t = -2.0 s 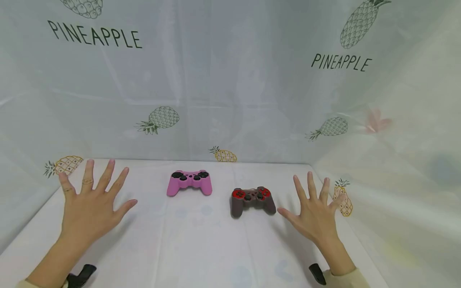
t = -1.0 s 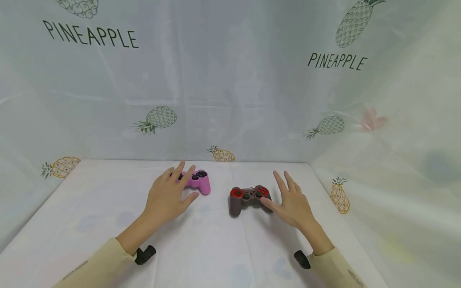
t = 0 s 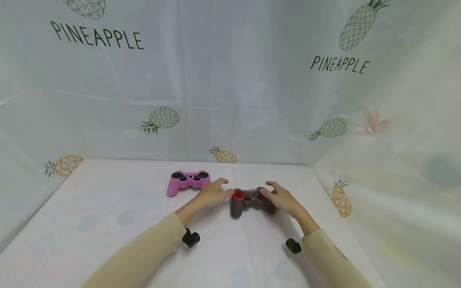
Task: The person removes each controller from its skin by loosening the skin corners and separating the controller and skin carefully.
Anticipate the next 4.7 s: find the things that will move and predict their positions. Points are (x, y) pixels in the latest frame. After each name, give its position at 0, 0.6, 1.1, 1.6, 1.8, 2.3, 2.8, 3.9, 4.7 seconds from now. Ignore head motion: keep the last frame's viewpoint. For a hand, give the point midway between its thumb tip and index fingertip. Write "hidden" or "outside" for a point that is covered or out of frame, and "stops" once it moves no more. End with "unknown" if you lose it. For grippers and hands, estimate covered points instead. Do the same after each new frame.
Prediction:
red game controller in gray silicone skin: (251, 198) (252, 197) (248, 198) (236, 197) (230, 197) (217, 200) (207, 205) (204, 212) (203, 216)
left hand: (232, 188) (241, 195) (239, 194) (226, 190) (220, 189) (204, 193) (194, 200) (192, 210) (193, 214)
right hand: (265, 188) (260, 191) (259, 193) (249, 192) (243, 192) (232, 195) (223, 202) (218, 212) (216, 216)

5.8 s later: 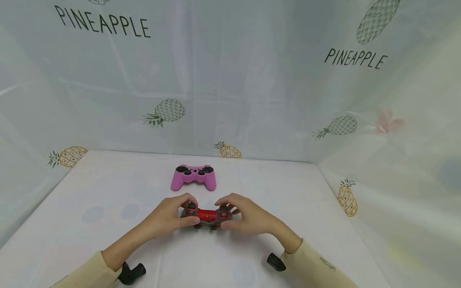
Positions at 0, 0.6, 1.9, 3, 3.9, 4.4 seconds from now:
right hand: (219, 216) (217, 209) (216, 213) (224, 208) (235, 215) (230, 214)

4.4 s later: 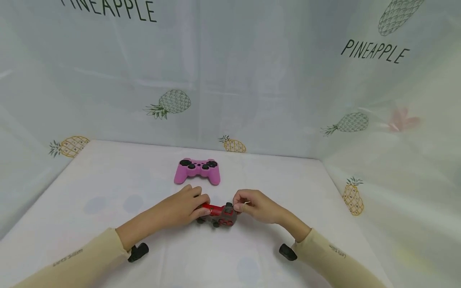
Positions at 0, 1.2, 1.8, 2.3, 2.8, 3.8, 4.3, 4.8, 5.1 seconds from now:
right hand: (236, 212) (227, 208) (225, 209) (223, 211) (228, 207) (238, 216) (240, 216) stops

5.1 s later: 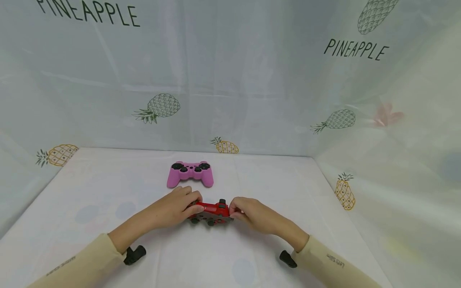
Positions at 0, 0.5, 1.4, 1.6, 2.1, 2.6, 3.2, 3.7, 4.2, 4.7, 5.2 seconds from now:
red game controller in gray silicone skin: (207, 212) (207, 212) (208, 212) (207, 211) (207, 209) (207, 210) (206, 212) (212, 220) (217, 223) (217, 225) (219, 226)
left hand: (201, 212) (200, 212) (200, 212) (200, 210) (201, 209) (201, 210) (199, 214) (204, 223) (208, 219) (207, 223) (210, 226)
right hand: (233, 219) (233, 219) (233, 223) (235, 224) (235, 217) (210, 206) (207, 215) (215, 222) (220, 225) (222, 229) (223, 231)

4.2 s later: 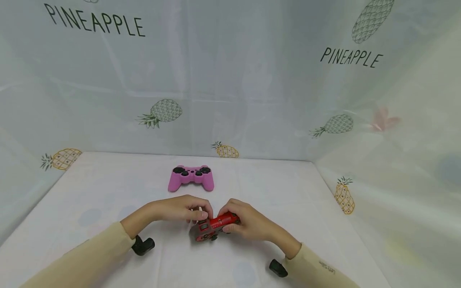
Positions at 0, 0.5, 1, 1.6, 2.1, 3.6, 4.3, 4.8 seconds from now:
left hand: (209, 221) (208, 225) (211, 228) (207, 229) (206, 228) (198, 218) (194, 220) (195, 223)
right hand: (221, 228) (222, 231) (224, 233) (223, 233) (223, 232) (225, 226) stops

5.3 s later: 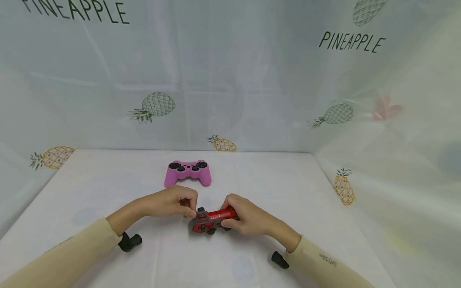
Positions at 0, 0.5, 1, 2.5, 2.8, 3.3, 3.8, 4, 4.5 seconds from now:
left hand: (193, 219) (193, 219) (203, 207) (206, 216) stops

